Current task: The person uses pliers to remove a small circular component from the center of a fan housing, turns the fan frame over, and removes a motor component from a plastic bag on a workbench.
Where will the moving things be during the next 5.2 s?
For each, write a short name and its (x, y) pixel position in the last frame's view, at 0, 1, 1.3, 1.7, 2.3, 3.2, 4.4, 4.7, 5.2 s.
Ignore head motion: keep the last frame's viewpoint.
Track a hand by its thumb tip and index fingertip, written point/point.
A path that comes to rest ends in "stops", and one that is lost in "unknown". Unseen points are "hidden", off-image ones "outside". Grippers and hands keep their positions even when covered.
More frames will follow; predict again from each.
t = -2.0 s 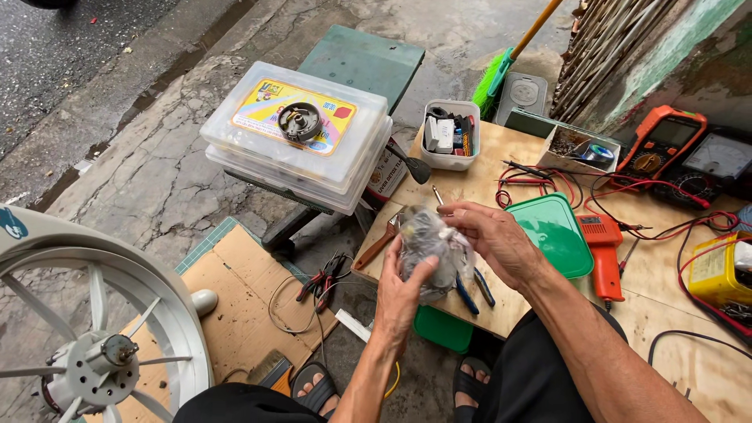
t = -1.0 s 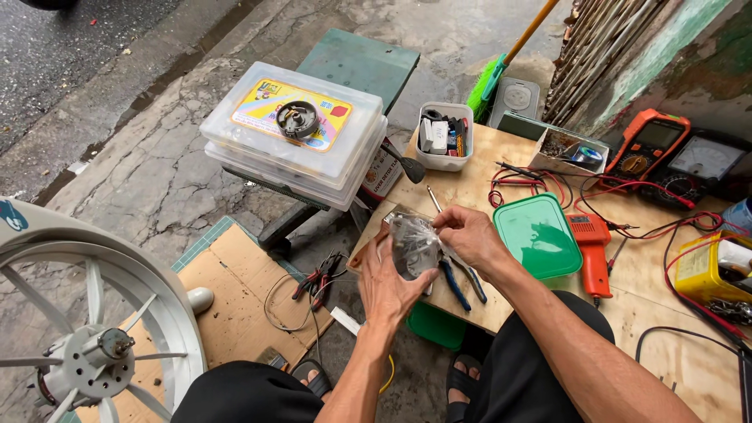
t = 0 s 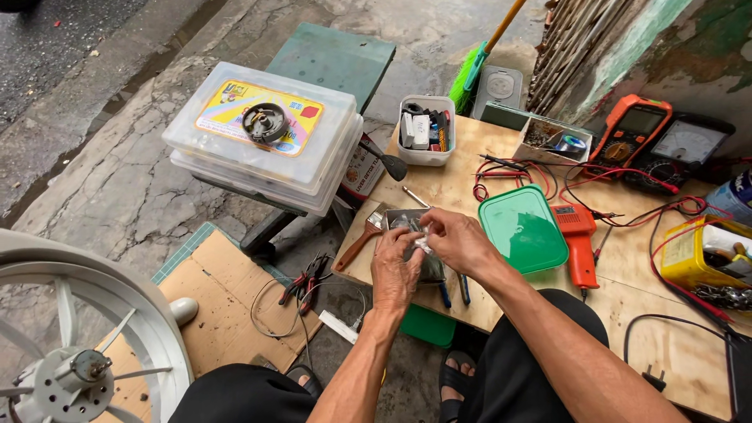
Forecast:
clear plastic bag of parts: (417, 244) (417, 242) (408, 244) (411, 242) (422, 240) (478, 234) (451, 243) (442, 246) (441, 245)
small open cardboard box: (408, 230) (408, 230) (408, 230) (408, 230) (408, 230) (416, 228) (417, 199) stops
left hand: (421, 251)/(422, 237) (409, 274)/(407, 276) (406, 265)/(410, 257) (408, 271)/(403, 267) (421, 292)/(412, 291) (394, 247)/(385, 243) (430, 290)/(417, 211) (429, 286)/(417, 242) (434, 254)/(426, 245)
right hand: (433, 240)/(419, 224) (440, 221)/(438, 222) (420, 243)/(411, 233) (427, 225)/(415, 222) (447, 208)/(440, 216) (510, 171)/(498, 186) (511, 207)/(503, 229) (491, 222)/(489, 236) (454, 267)/(440, 265)

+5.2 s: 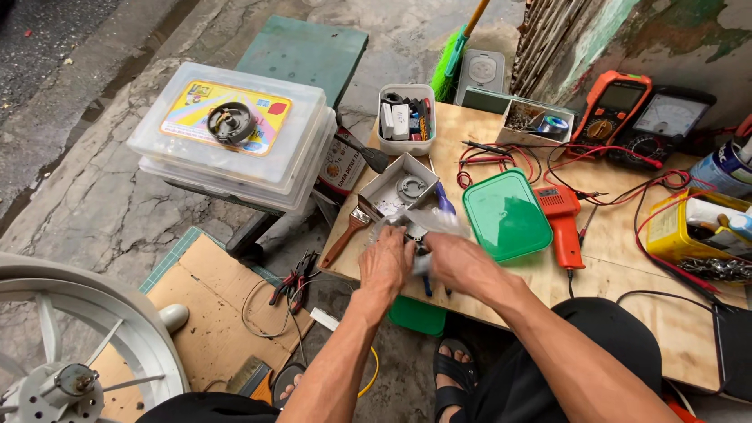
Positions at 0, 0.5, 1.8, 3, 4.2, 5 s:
clear plastic bag of parts: (423, 235) (417, 240) (426, 217) stops
small round silver motor: hidden hidden (389, 258) (236, 410) (193, 420) outside
left hand: (416, 245)/(408, 236) (408, 267)/(391, 238) (411, 281)/(360, 228) outside/(221, 394) outside/(189, 403) outside
right hand: (434, 257)/(421, 256) (437, 236)/(437, 240) (407, 251)/(404, 258) (252, 392)/(249, 382) (205, 403)/(209, 407) outside

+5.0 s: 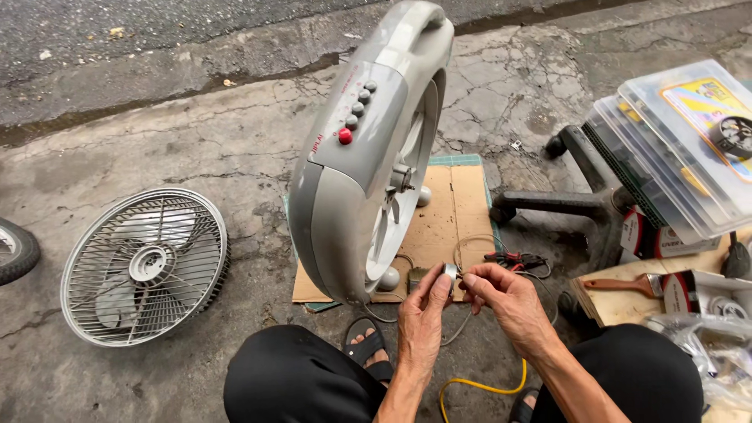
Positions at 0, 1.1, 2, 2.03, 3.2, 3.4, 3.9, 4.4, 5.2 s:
clear plastic bag of parts: (711, 352) (711, 352) (698, 365) (702, 366) (738, 372) (743, 373) outside outside outside
small round silver motor: (450, 273) (575, 315) (654, 364) (656, 362) (687, 363) (695, 367) (702, 375) (696, 375) (692, 374)
left hand: (446, 280)/(444, 265) (576, 323)/(571, 301) (672, 378)/(648, 366) (673, 378)/(650, 366) (714, 373)/(685, 364) (726, 380)/(696, 370) (732, 388)/(709, 382) (727, 390)/(700, 379) (720, 386)/(694, 376)
right hand: (467, 279)/(463, 280) (592, 322)/(588, 329) (738, 397)/(717, 386) (740, 396)/(720, 381) outside outside outside outside outside

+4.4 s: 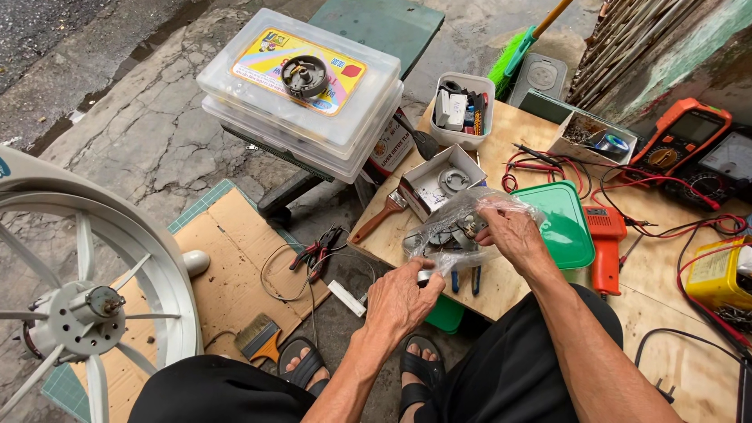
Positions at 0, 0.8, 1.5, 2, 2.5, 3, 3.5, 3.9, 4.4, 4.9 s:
clear plastic bag of parts: (462, 229) (461, 230) (462, 230) (445, 238) (431, 245) (400, 271) (421, 258) (457, 242) stops
small round silver motor: (424, 276) (423, 276) (409, 276) (409, 284) (398, 275) (400, 279) (394, 277) (390, 275) (392, 268) (393, 275)
round motor with dark face and wires: hidden hidden hidden hidden (476, 223) (475, 214) (457, 222) (449, 225) (425, 238) (420, 242)
left hand: (438, 276)/(434, 271) (435, 275)/(431, 271) (424, 275)/(420, 274) (418, 281)/(417, 279) (406, 271)/(399, 254) (408, 279)/(401, 256) (408, 259)/(415, 268) (399, 254)/(407, 260) (423, 258)/(405, 234) (402, 249)/(403, 232)
right hand: (477, 209)/(470, 213) (482, 211)/(477, 214) (472, 222)/(467, 218) (430, 247)/(445, 234) (459, 237)/(477, 220) (485, 197)/(457, 207) (482, 211)/(464, 209) (470, 214)/(443, 202) (440, 245)/(432, 199) (428, 253)/(425, 208)

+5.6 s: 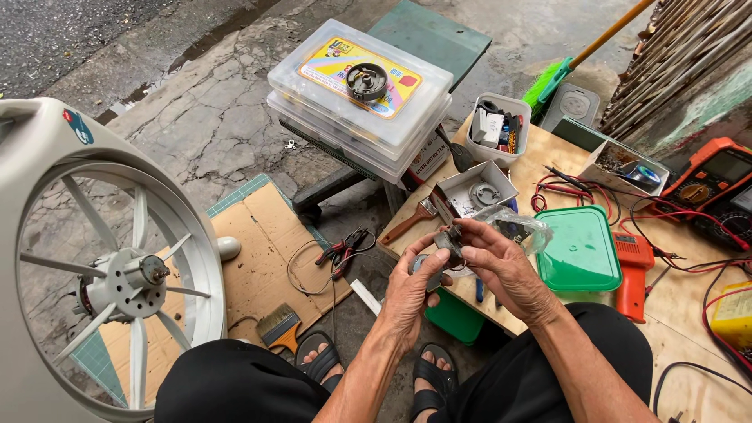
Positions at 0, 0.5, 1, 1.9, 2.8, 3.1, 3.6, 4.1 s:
small round silver motor: (425, 271) (414, 274) (407, 275) (406, 274) (403, 277) (411, 272) (431, 253) (466, 258)
round motor with dark face and wires: (449, 246) (443, 254) (438, 257) (437, 257) (422, 251) (432, 250) (452, 231) (484, 232)
round metal motor with black shaft: hidden hidden hidden hidden hidden hidden (510, 238) (550, 243)
left hand: (444, 251)/(438, 238) (443, 271)/(428, 244) (436, 268)/(425, 252) (435, 267)/(423, 253) (417, 255)/(408, 247) (427, 252)/(421, 244) (450, 234)/(443, 224) (476, 236)/(475, 226)
right hand: (461, 250)/(455, 218) (457, 252)/(453, 229) (451, 256)/(446, 236) (450, 255)/(445, 236) (454, 247)/(478, 237) (455, 243)/(475, 233) (496, 253)/(510, 227) (546, 229)/(566, 224)

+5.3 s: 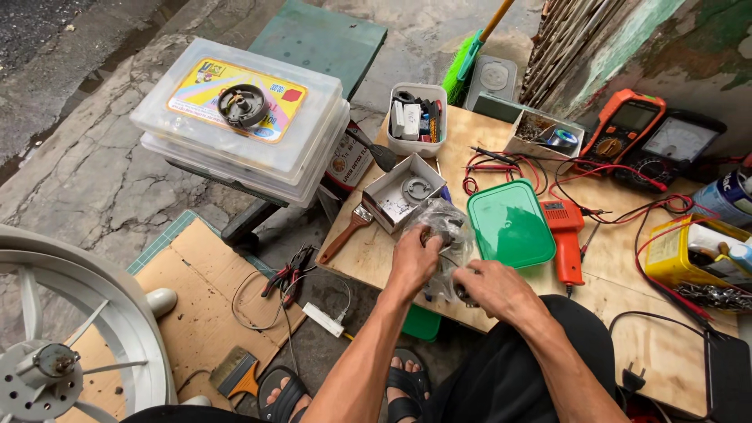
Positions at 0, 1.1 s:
clear plastic bag of parts: (441, 241) (420, 254)
round metal motor with black shaft: (465, 290) (331, 309)
left hand: (444, 246)/(430, 228) (350, 334)/(329, 286)
right hand: (452, 277)/(461, 285) (352, 277)/(347, 267)

